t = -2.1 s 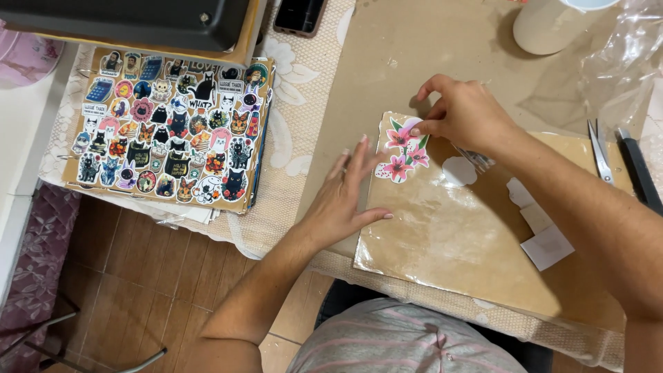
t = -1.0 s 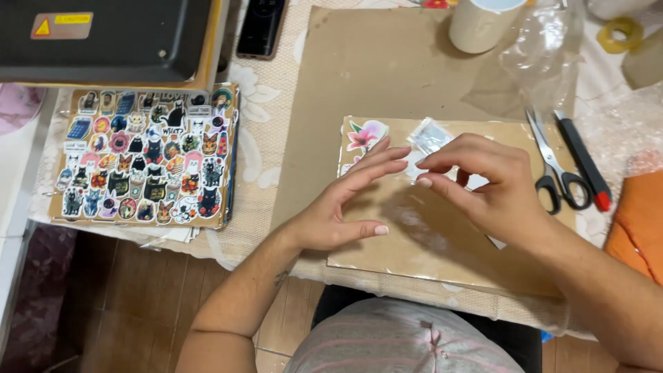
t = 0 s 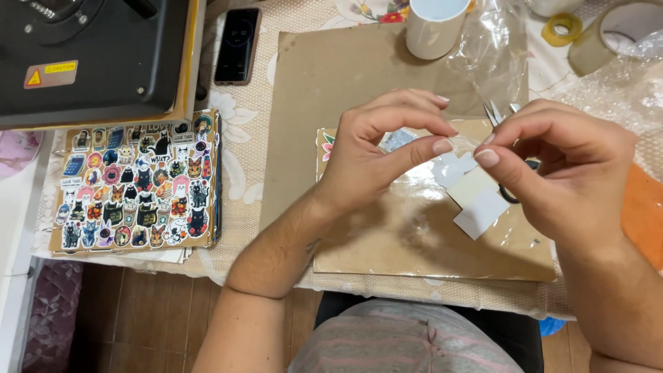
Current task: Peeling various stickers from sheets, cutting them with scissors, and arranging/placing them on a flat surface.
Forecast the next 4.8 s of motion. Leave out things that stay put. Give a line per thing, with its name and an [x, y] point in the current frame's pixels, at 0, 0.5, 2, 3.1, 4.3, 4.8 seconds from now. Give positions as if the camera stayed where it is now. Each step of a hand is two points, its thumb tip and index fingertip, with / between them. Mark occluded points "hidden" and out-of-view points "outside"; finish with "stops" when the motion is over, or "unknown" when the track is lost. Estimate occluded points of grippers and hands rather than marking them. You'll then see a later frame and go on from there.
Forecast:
black-handled scissors: [504, 145] [504, 145] [497, 202] [488, 153] [495, 142] [495, 142]
purple cartoon sticker: [392, 171] [392, 171] [392, 171] [392, 171] [385, 167] [400, 183]
small piece of clear tape: [466, 143] [491, 150] [498, 167] [435, 102] hidden hidden
left hand: [448, 144]/[452, 127] [472, 146]/[476, 140] [483, 172]/[494, 159] [424, 129]/[422, 92] [374, 171]/[357, 115] [384, 193]/[366, 142]
right hand: [476, 147]/[490, 147] [505, 156]/[517, 141] [453, 222]/[471, 202] [487, 180]/[498, 147] [429, 179]/[422, 150] [403, 178]/[411, 168]

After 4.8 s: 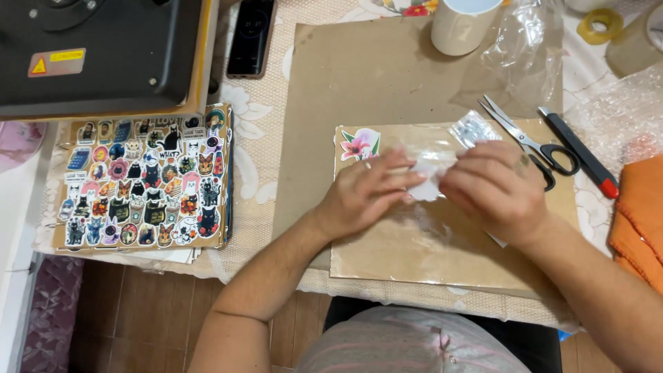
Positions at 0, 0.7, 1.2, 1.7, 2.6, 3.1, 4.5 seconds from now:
purple cartoon sticker: [425, 186] [435, 211] [429, 216] [397, 145] [395, 147] [390, 147] [398, 144]
left hand: [410, 197]/[397, 144] [428, 234]/[383, 168] [414, 212]/[391, 179] [355, 141]/[337, 91] [376, 149]/[366, 100] [370, 160]/[393, 125] [460, 174]/[490, 176]
right hand: [434, 183]/[444, 172] [454, 208]/[453, 212] [452, 204]/[441, 204] [405, 149]/[416, 123] [396, 149]/[405, 117] [415, 145]/[403, 141] [543, 159]/[566, 130]

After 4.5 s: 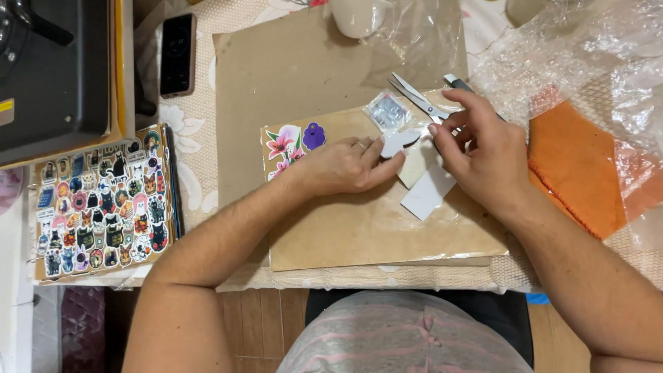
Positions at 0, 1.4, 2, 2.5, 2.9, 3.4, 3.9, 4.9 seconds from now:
hummingbird sticker: [399, 143] [380, 175] [387, 166] [384, 163] [381, 165] [373, 142] [366, 80] [352, 116]
left hand: [374, 154]/[399, 152] [360, 200]/[365, 193] [367, 161]/[368, 159] [370, 162]/[368, 155] [366, 163]/[367, 162] [296, 126]/[287, 101] [313, 146]/[301, 105] [334, 156]/[317, 124]
right hand: [437, 128]/[448, 96] [379, 208]/[379, 181] [395, 164]/[398, 187] [394, 162]/[396, 186] [386, 176]/[384, 164] [380, 131]/[381, 119] [372, 85]/[372, 79] [364, 110]/[360, 100]

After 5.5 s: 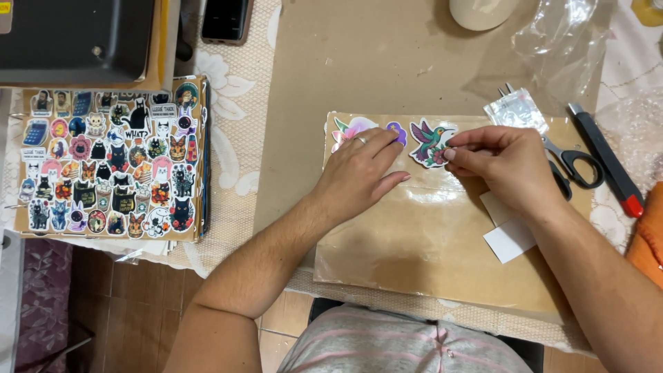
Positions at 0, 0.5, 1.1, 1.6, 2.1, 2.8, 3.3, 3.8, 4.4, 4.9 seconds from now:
white mug: [482, 12] [482, 12] [482, 12] [482, 12] [482, 12] [482, 12] [482, 12] [482, 12] [482, 12] outside
clear plastic bag: [559, 47] [559, 47] [559, 47] [559, 47] [559, 47] [559, 47] [559, 47] [559, 47] [622, 12] outside
left hand: [407, 174]/[400, 144] [407, 174]/[406, 145] [419, 193]/[420, 136] [426, 194]/[412, 116] [425, 196]/[406, 109] [424, 191]/[422, 128] [425, 192]/[422, 131] [418, 175]/[413, 118] [460, 19]/[456, 15] [472, 9]/[469, 9]
right hand: [447, 154]/[448, 144] [444, 156]/[446, 145] [442, 158]/[445, 147] [443, 161]/[446, 149] [443, 159]/[446, 147] [443, 155]/[447, 144] [443, 168]/[425, 154] [472, 145]/[458, 130] [539, 51]/outside [546, 12]/outside

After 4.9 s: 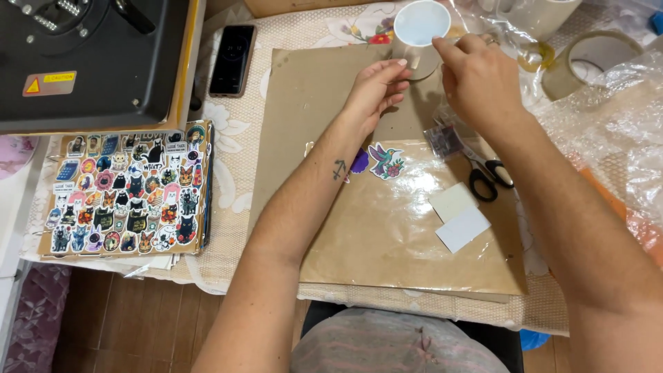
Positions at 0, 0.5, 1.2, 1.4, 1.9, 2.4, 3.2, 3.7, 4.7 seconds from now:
white mug: [420, 38] [422, 55] [422, 55] [422, 55] [422, 55] [416, 50] [372, 35] [374, 34] [381, 51]
clear plastic bag: [492, 47] [492, 47] [514, 79] [523, 87] [500, 77] stops
small piece of clear tape: hidden hidden hidden hidden hidden hidden hidden [403, 36] [466, 138]
left hand: [405, 62]/[406, 62] [362, 59]/[390, 77] [408, 93]/[385, 59] [407, 91]/[389, 56] [374, 127]/[393, 92] [379, 118]/[380, 107] [377, 59]/[385, 49] [384, 56]/[383, 47] [434, 141]/[457, 124]
right hand: [452, 61]/[437, 38] [392, 148]/[387, 109] [524, 93]/[524, 87] [510, 108]/[524, 85] [460, 135]/[473, 92] [400, 75]/[440, 36] [431, 34]/[411, 51] [402, 32]/[411, 41] [482, 167]/[476, 147]

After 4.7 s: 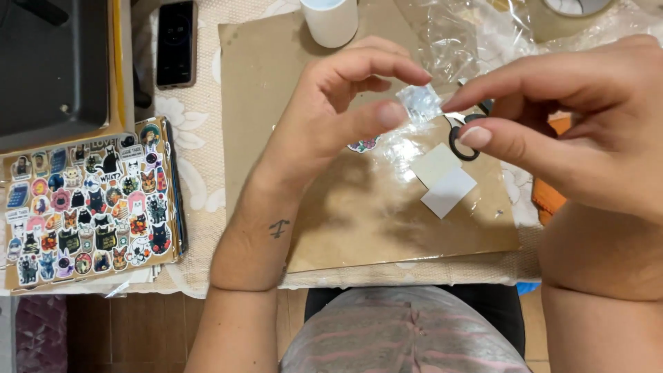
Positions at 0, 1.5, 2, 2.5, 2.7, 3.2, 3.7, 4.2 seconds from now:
black-handled scissors: [461, 126] [481, 103] [505, 129] [480, 150] [484, 146] [484, 120] [458, 129] [518, 62]
small piece of clear tape: [437, 95] [406, 57] [426, 72] [477, 95] [484, 95] [451, 80] [424, 67] [451, 90]
left hand: [400, 103]/[426, 80] [403, 79]/[403, 71] [415, 78]/[422, 63] [457, 97]/[466, 91] [463, 98]/[469, 94] [442, 69]/[423, 29] [425, 70]/outside [452, 89]/outside
right hand: [459, 126]/[451, 104] [489, 137]/[497, 110] [462, 172]/[475, 144] [434, 186]/[454, 172] [437, 179]/[456, 171] [460, 132]/[478, 133] [457, 125]/[469, 128] [509, 105]/[537, 57]

